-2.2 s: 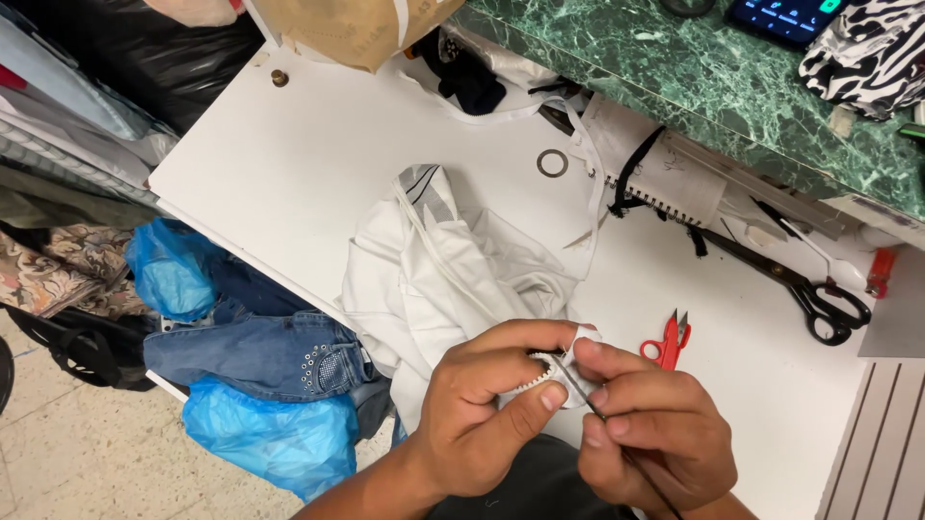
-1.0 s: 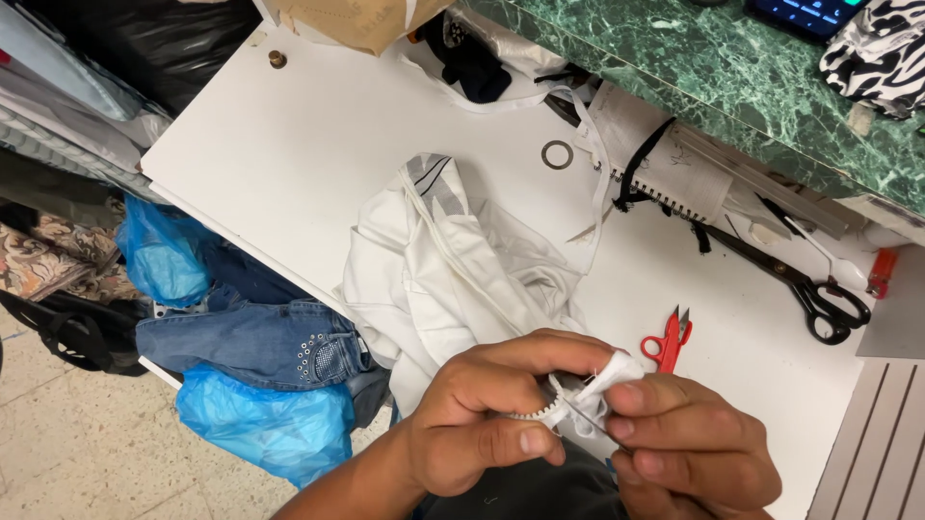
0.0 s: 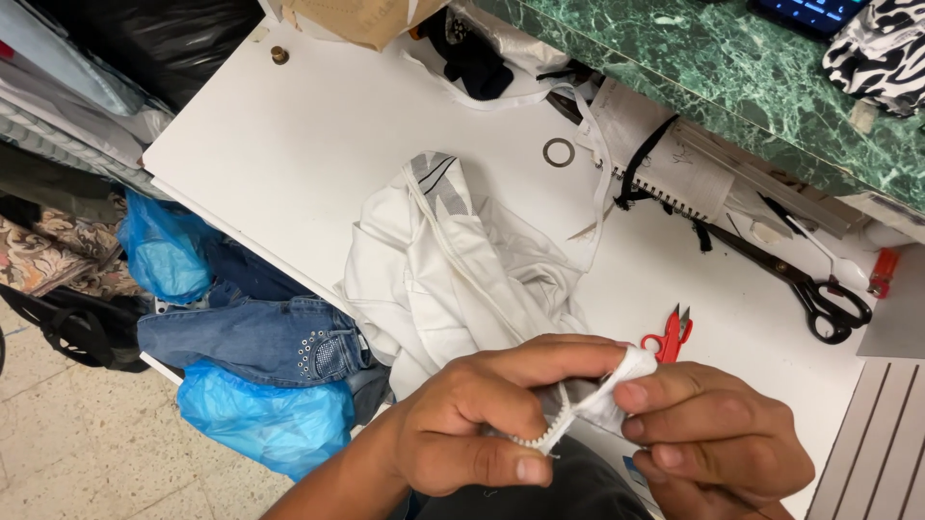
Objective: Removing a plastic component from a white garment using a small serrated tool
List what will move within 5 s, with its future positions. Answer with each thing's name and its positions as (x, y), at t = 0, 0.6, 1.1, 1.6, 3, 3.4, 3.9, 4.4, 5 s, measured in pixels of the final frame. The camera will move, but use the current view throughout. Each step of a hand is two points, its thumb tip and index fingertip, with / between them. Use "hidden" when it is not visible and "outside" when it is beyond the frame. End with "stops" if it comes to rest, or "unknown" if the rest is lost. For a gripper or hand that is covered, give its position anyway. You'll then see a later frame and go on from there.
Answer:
white zippered garment: (460, 286) (467, 273) (465, 286) (472, 264) (476, 286) (471, 284) (466, 287) (453, 288) (453, 291)
serrated metal blade with red end: (611, 417) (609, 390) (605, 408) (650, 385) (648, 378) (650, 394) (649, 469) (623, 466) (627, 467)
left hand: (543, 470)/(531, 472) (523, 381)/(506, 394) (513, 415)/(516, 411) (554, 364)/(547, 359) (568, 375)/(559, 383) (568, 375)/(556, 381) (557, 364)/(536, 373) (548, 386)/(520, 389) (558, 406)/(533, 410)
right hand: (649, 449)/(661, 456) (545, 389)/(571, 381) (549, 396)/(587, 410) (592, 389)/(619, 381) (589, 367)/(626, 369) (581, 373)/(623, 384) (623, 484)/(604, 456) (609, 457)/(584, 426) (601, 452)/(626, 446)

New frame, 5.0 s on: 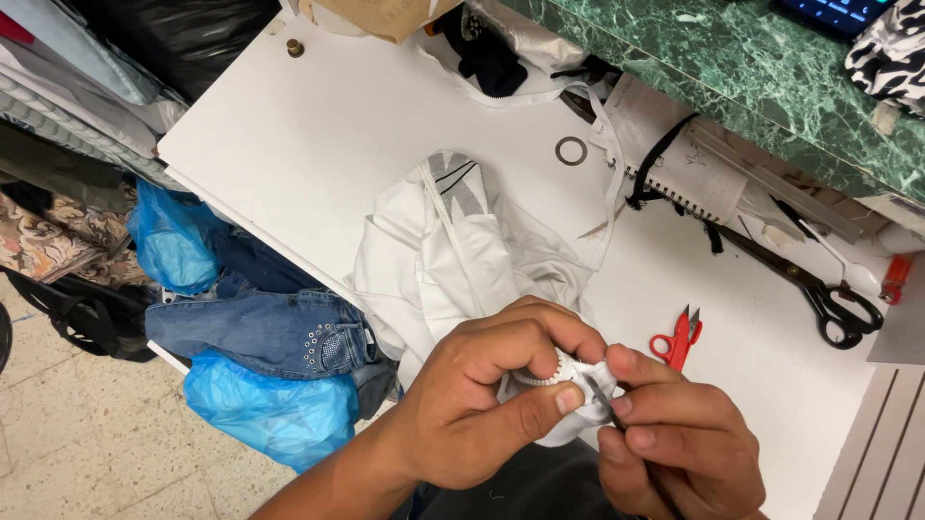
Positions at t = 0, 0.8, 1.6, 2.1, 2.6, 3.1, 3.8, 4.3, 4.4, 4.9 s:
serrated metal blade with red end: (639, 456) (664, 420) (656, 457) (657, 455) hidden hidden hidden (691, 466) (689, 465) hidden
left hand: (574, 390)/(548, 395) (563, 386)/(561, 372) (567, 369)/(563, 377) (579, 402)/(578, 404) (568, 408)/(571, 414) (577, 437)/(578, 437) (557, 431)/(568, 438) (569, 443)/(572, 442) (570, 441)/(575, 442) (570, 450)/(571, 452)
right hand: (612, 441)/(638, 435) (570, 364)/(588, 370) (626, 438)/(601, 423) (629, 449)/(662, 445) (613, 460)/(653, 464) (635, 473)/(667, 472) (628, 467)/(662, 463) (664, 463)/(683, 456) (666, 462)/(681, 455) (637, 474)/(665, 471)

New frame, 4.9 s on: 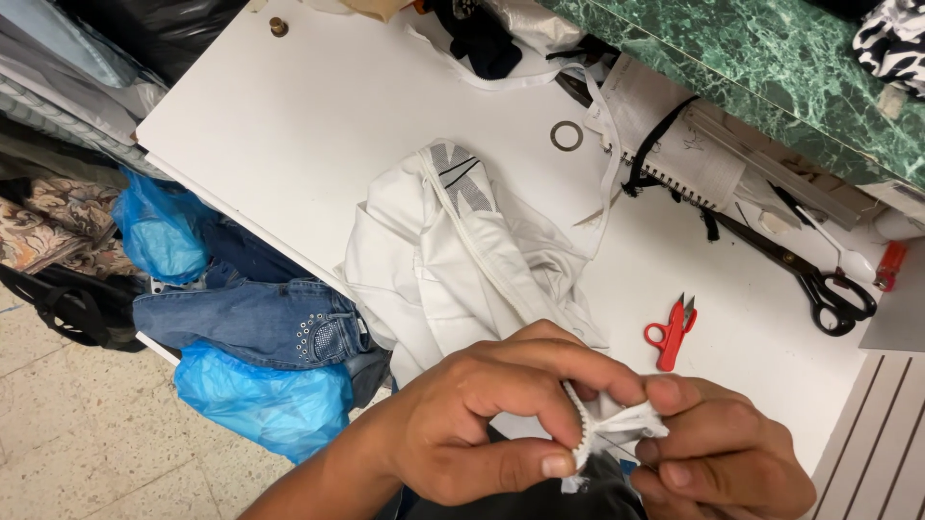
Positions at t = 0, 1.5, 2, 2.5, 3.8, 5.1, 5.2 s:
white zippered garment: (465, 269) (475, 275) (473, 264) (476, 259) (475, 258) (470, 242) (471, 241)
serrated metal blade with red end: hidden (631, 414) (644, 395) (668, 424) (646, 446) (669, 389) (675, 386)
left hand: (569, 458)/(569, 457) (544, 375)/(526, 380) (552, 369)/(543, 369) (560, 352)/(548, 354) (586, 372)/(583, 377) (569, 326)/(597, 293) (573, 327)/(604, 289)
right hand: (635, 472)/(665, 470) (555, 383)/(590, 384) (570, 359)/(586, 354) (626, 421)/(598, 393) (622, 415)/(631, 422) (584, 371)/(602, 357) (578, 375)/(602, 359)

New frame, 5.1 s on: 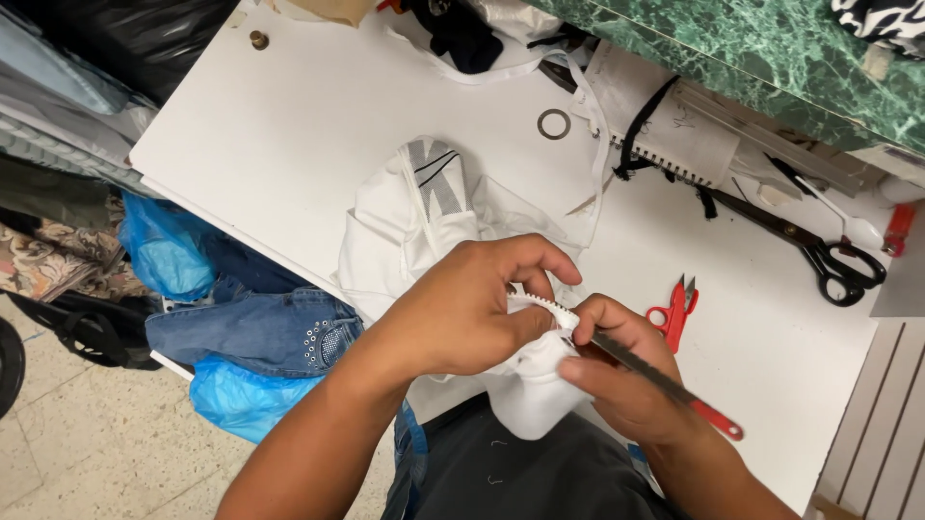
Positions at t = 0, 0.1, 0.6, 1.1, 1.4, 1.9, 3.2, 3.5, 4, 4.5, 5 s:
white zippered garment: (445, 243) (447, 241) (459, 255) (457, 270) (461, 271) (457, 271) (476, 266) (480, 265) (485, 268) (486, 269) (486, 256)
serrated metal blade with red end: (653, 376) (659, 373) (645, 378) (611, 419) (611, 426) (642, 414) (675, 456) (665, 458) (670, 462) (712, 439) (685, 420)
left hand: (546, 320)/(574, 284) (550, 321)/(580, 280) (481, 361)/(515, 346) (525, 365)/(520, 371) (527, 375)/(523, 378) (557, 355)/(546, 362) (606, 366)/(600, 365) (604, 376)/(603, 371) (601, 386)/(599, 385) (599, 375)/(600, 366) (567, 359)/(535, 319)
right hand: (568, 363)/(586, 348) (563, 367)/(587, 350) (557, 371)/(585, 352) (536, 388)/(558, 382) (534, 390)/(560, 385) (570, 364)/(590, 352) (643, 432)/(674, 421) (632, 425)/(659, 424) (633, 427)/(659, 430) (608, 376)/(634, 376) (592, 344)/(629, 356)

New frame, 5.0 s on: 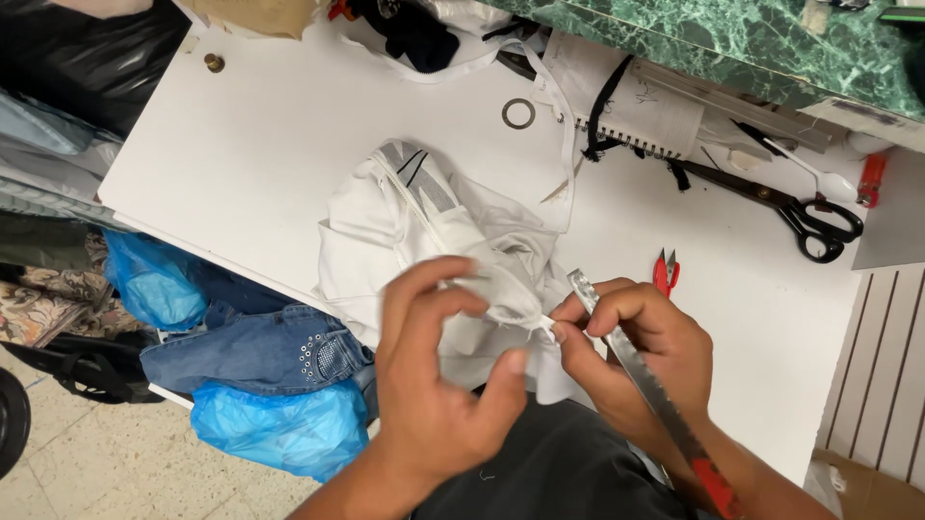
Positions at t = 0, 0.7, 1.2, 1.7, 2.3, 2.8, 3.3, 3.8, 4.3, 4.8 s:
white zippered garment: (445, 253) (442, 261) (437, 259) (425, 252) (418, 258) (418, 257) (416, 260) (414, 259) (420, 262) (435, 275)
serrated metal blade with red end: (653, 394) (616, 395) (633, 383) (591, 428) (601, 419) (608, 418) (623, 435) (619, 438) (662, 390) (599, 407)
left hand: (526, 347)/(493, 310) (517, 332)/(510, 339) (528, 333)/(504, 338) (517, 308)/(513, 312) (518, 336)/(517, 338) (525, 339)/(525, 334) (514, 376)/(515, 369) (512, 383)/(514, 382) (503, 365)/(502, 362) (494, 371)/(492, 364)
right hand: (560, 328)/(595, 337) (544, 327)/(578, 331) (554, 319)/(592, 321) (567, 400)/(543, 367) (560, 369)/(582, 369) (566, 369)/(584, 368) (600, 412)/(616, 405) (579, 403)/(587, 404) (595, 350)/(582, 335) (515, 346)/(543, 358)

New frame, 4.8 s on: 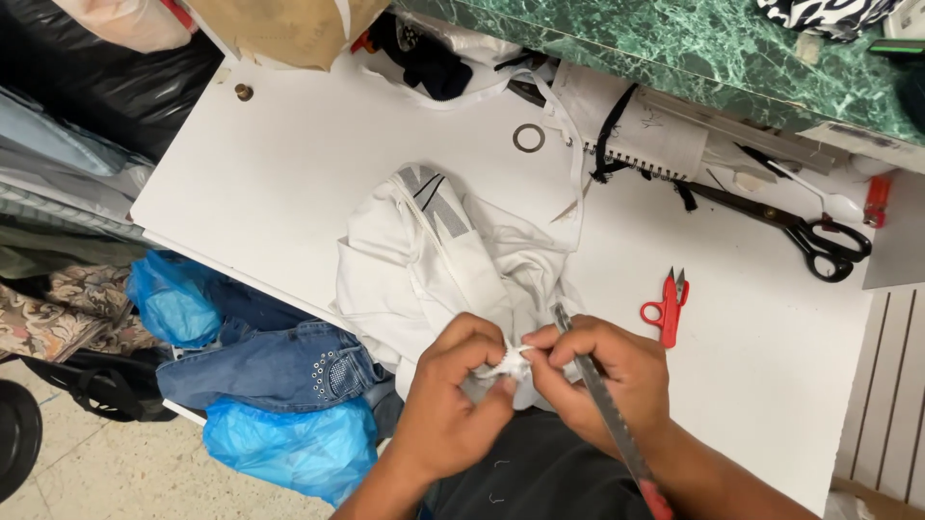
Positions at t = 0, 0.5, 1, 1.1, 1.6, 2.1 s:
white zippered garment: (451, 286) (448, 280) (445, 274) (445, 272) (443, 267) (436, 275)
serrated metal blade with red end: (611, 413) (648, 395) (618, 395) (609, 396) (590, 414) (605, 423)
left hand: (508, 378)/(506, 372) (512, 353)/(512, 356) (516, 357)/(515, 378) (517, 351)/(508, 368) (512, 321)/(498, 350) (530, 343)/(545, 357)
right hand: (528, 354)/(556, 365) (548, 341)/(578, 347) (542, 340)/(558, 342) (536, 341)/(556, 341) (548, 370)/(525, 337) (578, 388)/(589, 374)

